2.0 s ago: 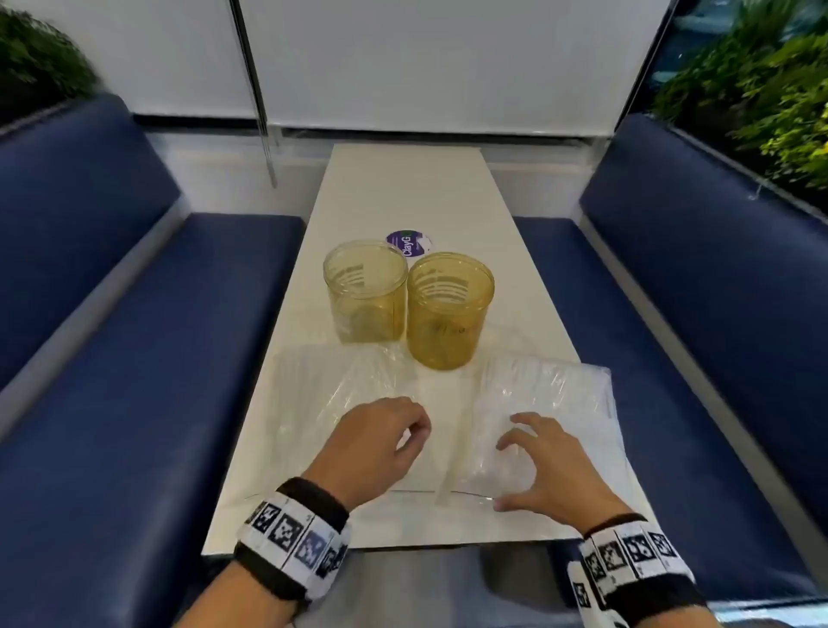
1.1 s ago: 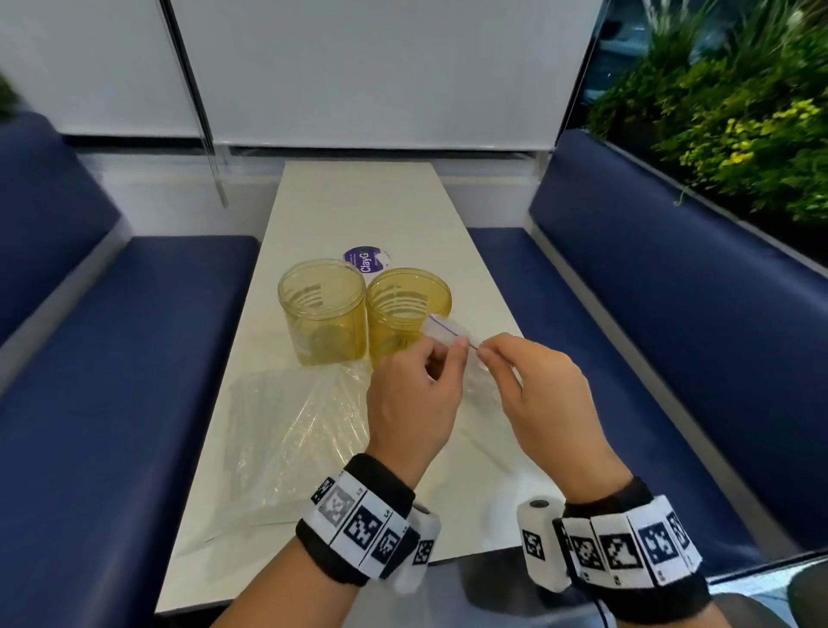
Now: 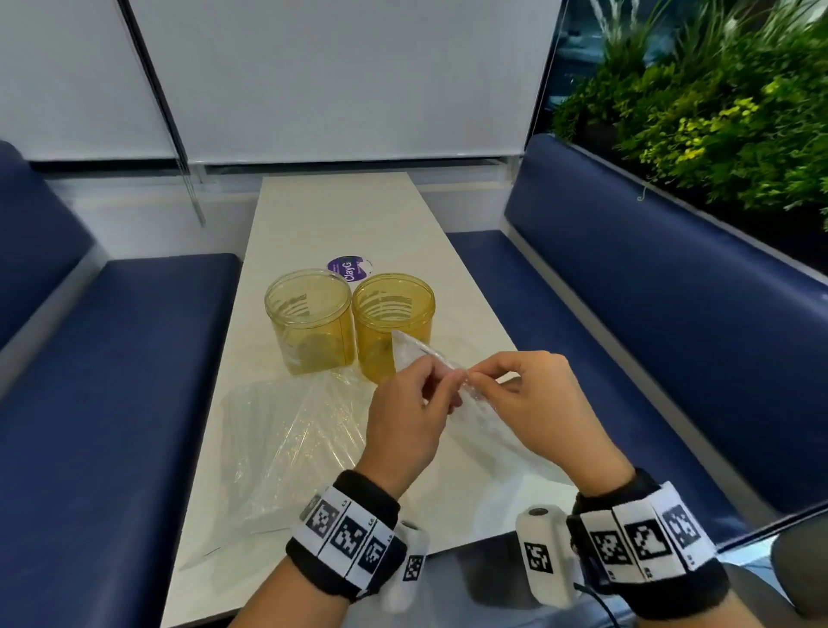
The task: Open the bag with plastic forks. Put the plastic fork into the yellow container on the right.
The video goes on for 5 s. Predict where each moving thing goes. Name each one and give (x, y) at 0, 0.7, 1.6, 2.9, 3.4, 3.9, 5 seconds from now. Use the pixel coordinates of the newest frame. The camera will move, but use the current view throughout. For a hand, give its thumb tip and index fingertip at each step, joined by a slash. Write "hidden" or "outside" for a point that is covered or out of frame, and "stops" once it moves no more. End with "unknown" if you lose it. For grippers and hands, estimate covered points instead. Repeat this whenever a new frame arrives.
clear zip bag of plastic forks: (481, 421) (460, 386) (451, 403) (431, 424) (414, 429) (389, 417) (393, 410)
bunch of wrapped plastic forks: hidden hidden hidden (382, 317) (376, 283) (399, 175) (402, 248)
left hand: (460, 370)/(458, 393) (427, 349)/(406, 318) (397, 372)/(411, 311) (405, 329)/(399, 333) (411, 354)/(365, 340) (343, 376)/(319, 365) (331, 363)/(327, 355)
right hand: (471, 374)/(466, 378) (528, 342)/(498, 338) (455, 322)/(469, 322) (351, 317)/(368, 309) (337, 199)/(353, 200) (410, 81)/(421, 94) (382, 186)/(392, 191)

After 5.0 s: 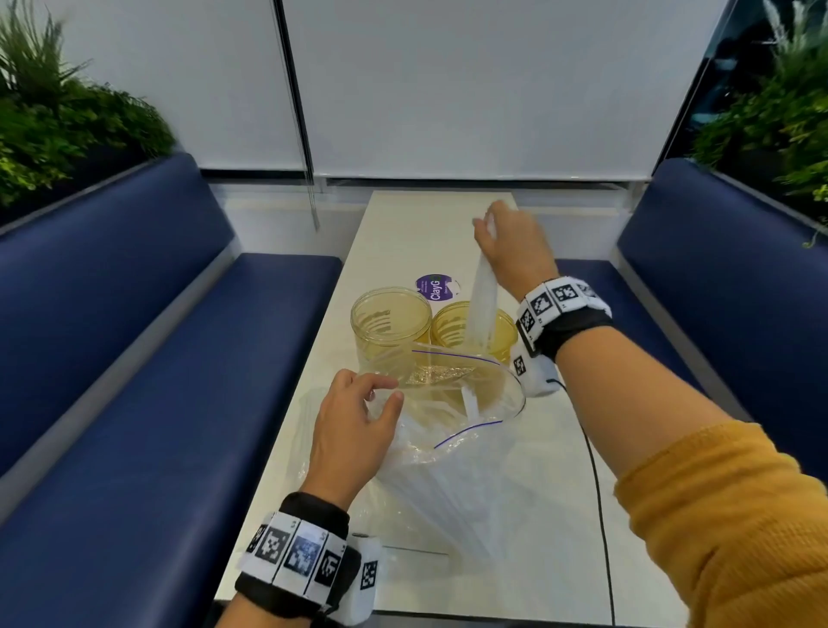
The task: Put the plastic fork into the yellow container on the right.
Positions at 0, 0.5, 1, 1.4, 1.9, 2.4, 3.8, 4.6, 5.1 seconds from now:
clear zip bag of plastic forks: (453, 451) (452, 452) (441, 468) (431, 472) (424, 474) (435, 474) (457, 446) (511, 458) (492, 479)
bunch of wrapped plastic forks: (484, 291) (443, 330) stops
bunch of wrapped plastic forks: hidden hidden hidden hidden (401, 399) (394, 376) (481, 324) hidden hidden
left hand: (398, 390)/(396, 380) (399, 387)/(395, 369) (377, 392)/(400, 353) (370, 405)/(399, 364) (381, 398)/(392, 366) (433, 397)/(414, 356) (383, 397)/(406, 373) (465, 377)/(472, 324) (452, 378)/(471, 354)
right hand: (477, 216)/(488, 221) (450, 294)/(480, 270) (411, 386)/(433, 369) (396, 422)/(411, 392) (397, 411)/(407, 393) (365, 338)/(365, 353) (464, 283)/(461, 300) (483, 346)/(501, 365) (466, 394)/(482, 401)

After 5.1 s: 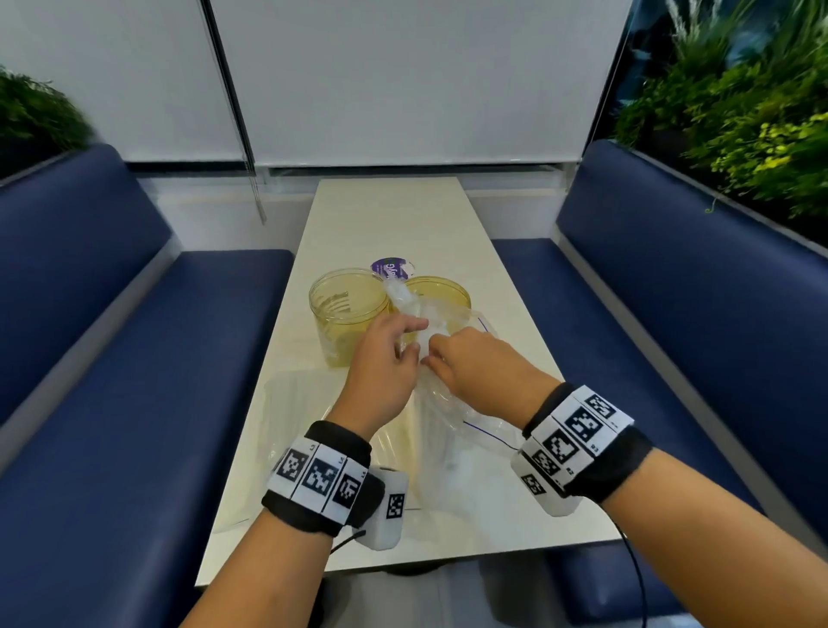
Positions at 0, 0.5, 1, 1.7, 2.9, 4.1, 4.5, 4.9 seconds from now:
clear zip bag of plastic forks: (455, 427) (456, 424) (438, 430) (422, 433) (425, 413) (429, 436) (425, 434) (426, 427)
bunch of wrapped plastic forks: (428, 363) (410, 351) (401, 345) (387, 336) (434, 279) (417, 302) stops
left hand: (413, 341)/(428, 318) (464, 370)/(419, 327) (411, 336)/(413, 327) (429, 355)/(402, 331) (370, 352)/(369, 332) (375, 355)/(392, 321) (351, 364)/(375, 340) (403, 378)/(383, 344)
right hand: (427, 355)/(442, 361) (391, 302)/(408, 308) (351, 312)/(374, 307) (364, 313)/(380, 320) (418, 235)/(432, 234) (376, 398)/(395, 351) (379, 393)/(389, 377) (379, 344)/(379, 345)

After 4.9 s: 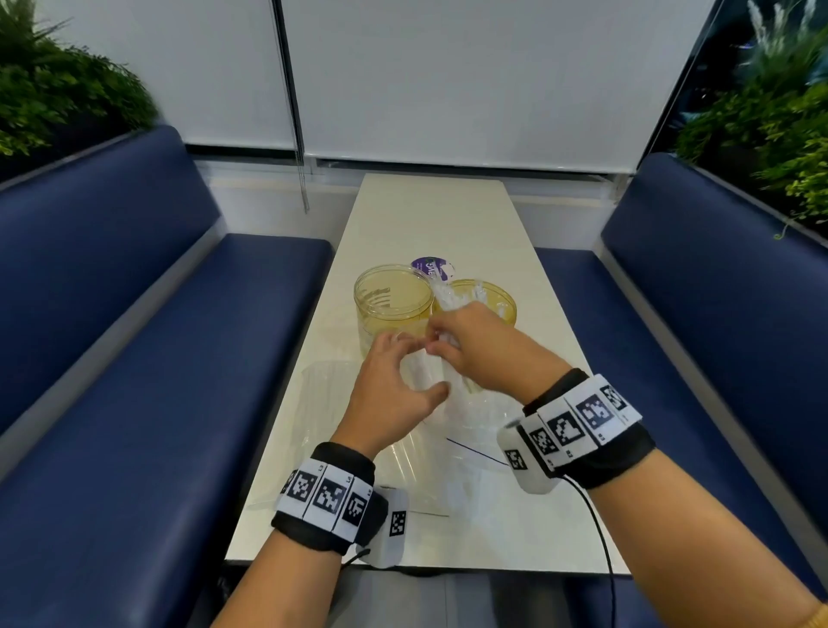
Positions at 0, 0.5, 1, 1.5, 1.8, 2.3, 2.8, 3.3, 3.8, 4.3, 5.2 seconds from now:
clear zip bag of plastic forks: (468, 434) (461, 427) (457, 418) (452, 419) (455, 417) (462, 417) (458, 444) (448, 436) (453, 438) (455, 436) (454, 416)
bunch of wrapped plastic forks: (442, 360) (420, 321) (514, 150) (488, 286) (483, 295) (485, 306) stops
bunch of wrapped plastic forks: hidden hidden hidden hidden hidden hidden hidden (406, 361) (411, 345) (404, 328) (522, 171)
left hand: (450, 381)/(431, 344) (440, 352)/(432, 322) (430, 374)/(418, 361) (412, 364)/(406, 354) (414, 362)/(407, 351) (405, 366)/(418, 345) (407, 363)/(421, 346) (416, 375)/(408, 337) (464, 372)/(419, 357) (446, 355)/(425, 342) (421, 361)/(411, 351)
right hand: (428, 344)/(427, 345) (381, 322)/(417, 332) (495, 95)/(495, 150) (467, 264)/(486, 279) (463, 268)/(478, 260) (461, 238)/(461, 233) (421, 405)/(420, 377) (418, 361)/(425, 354) (378, 316)/(385, 305) (382, 332)/(405, 326) (522, 120)/(537, 116)

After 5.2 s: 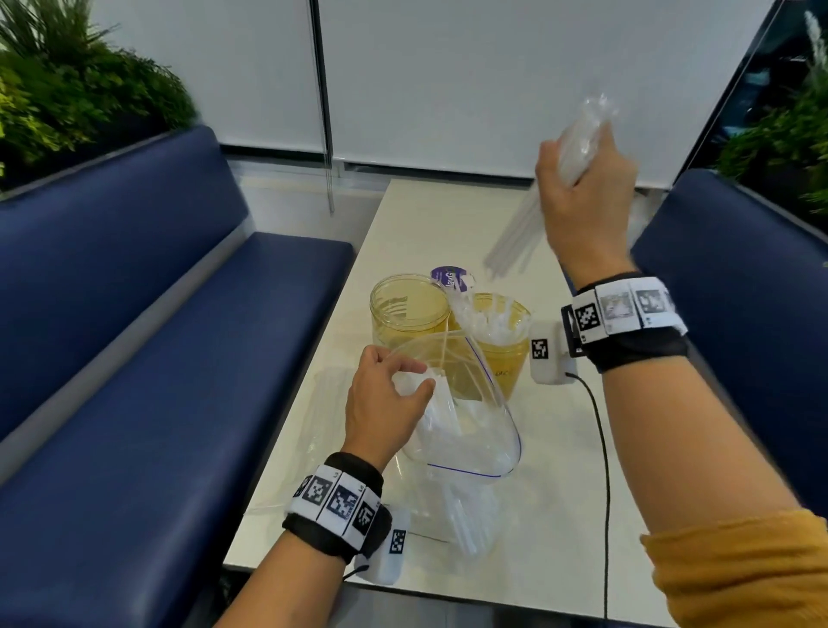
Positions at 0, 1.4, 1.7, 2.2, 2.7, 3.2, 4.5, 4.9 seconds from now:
clear zip bag of plastic forks: (463, 438) (467, 445) (461, 457) (465, 455) (465, 459) (465, 455) (476, 445) (479, 442)
bunch of wrapped plastic forks: (550, 188) (494, 318) (494, 318) (494, 318) (494, 318) (494, 318) hidden hidden
bunch of wrapped plastic forks: hidden hidden hidden (435, 375) (426, 374) (437, 342) (493, 295) (487, 308)
left hand: (432, 377)/(423, 366) (416, 382)/(429, 339) (424, 392)/(444, 348) (441, 405)/(424, 349) (449, 406)/(461, 380) (460, 383)/(456, 361) (453, 384)/(439, 362) (441, 392)/(441, 359)
right hand: (552, 135)/(569, 131) (439, 359)/(457, 367) (426, 410)/(446, 376) (438, 370)/(445, 353) (420, 346)/(429, 356) (417, 338)/(446, 363) (485, 289)/(508, 304) (480, 266)/(484, 254)

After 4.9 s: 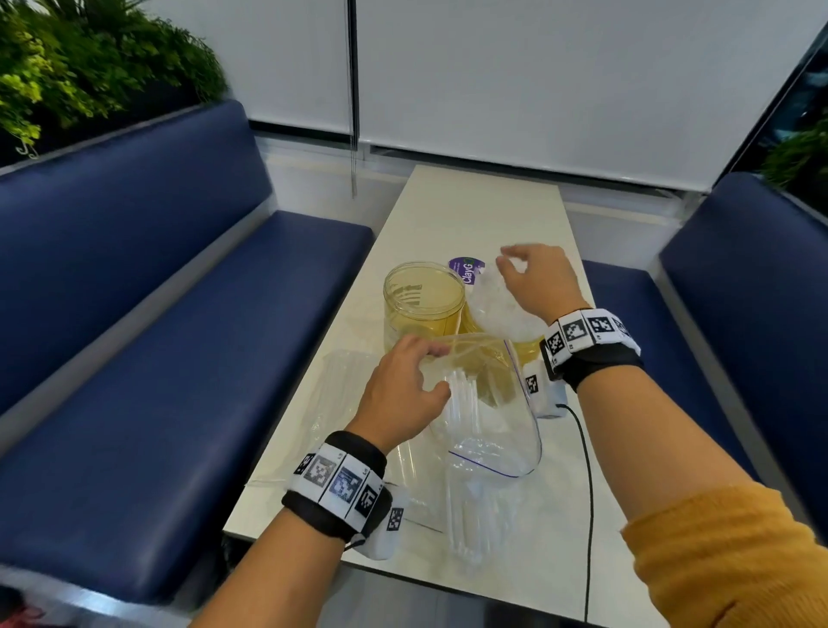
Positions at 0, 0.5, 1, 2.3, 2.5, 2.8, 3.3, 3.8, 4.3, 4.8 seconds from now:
clear zip bag of plastic forks: (483, 436) (482, 444) (475, 466) (471, 433) (476, 432) (477, 433) (479, 436) (477, 451) (465, 453) (482, 441)
wrapped plastic fork: hidden hidden (458, 427) (527, 255) (533, 254) (522, 289) (522, 289) hidden hidden hidden
left hand: (448, 382)/(451, 349) (436, 384)/(446, 340) (446, 392)/(459, 354) (431, 387)/(440, 344) (433, 384)/(443, 341) (435, 386)/(447, 343) (438, 390)/(447, 344) (455, 402)/(465, 337) (458, 410)/(481, 355) (419, 357)/(429, 327)
right hand: (499, 258)/(504, 246) (473, 271)/(465, 284) (460, 448)/(453, 430) (504, 249)/(515, 268) (517, 223)/(527, 218) (528, 221)/(548, 207) (516, 267)/(521, 258) (471, 368)/(492, 366) (474, 399)/(486, 374) (462, 390)/(462, 379)

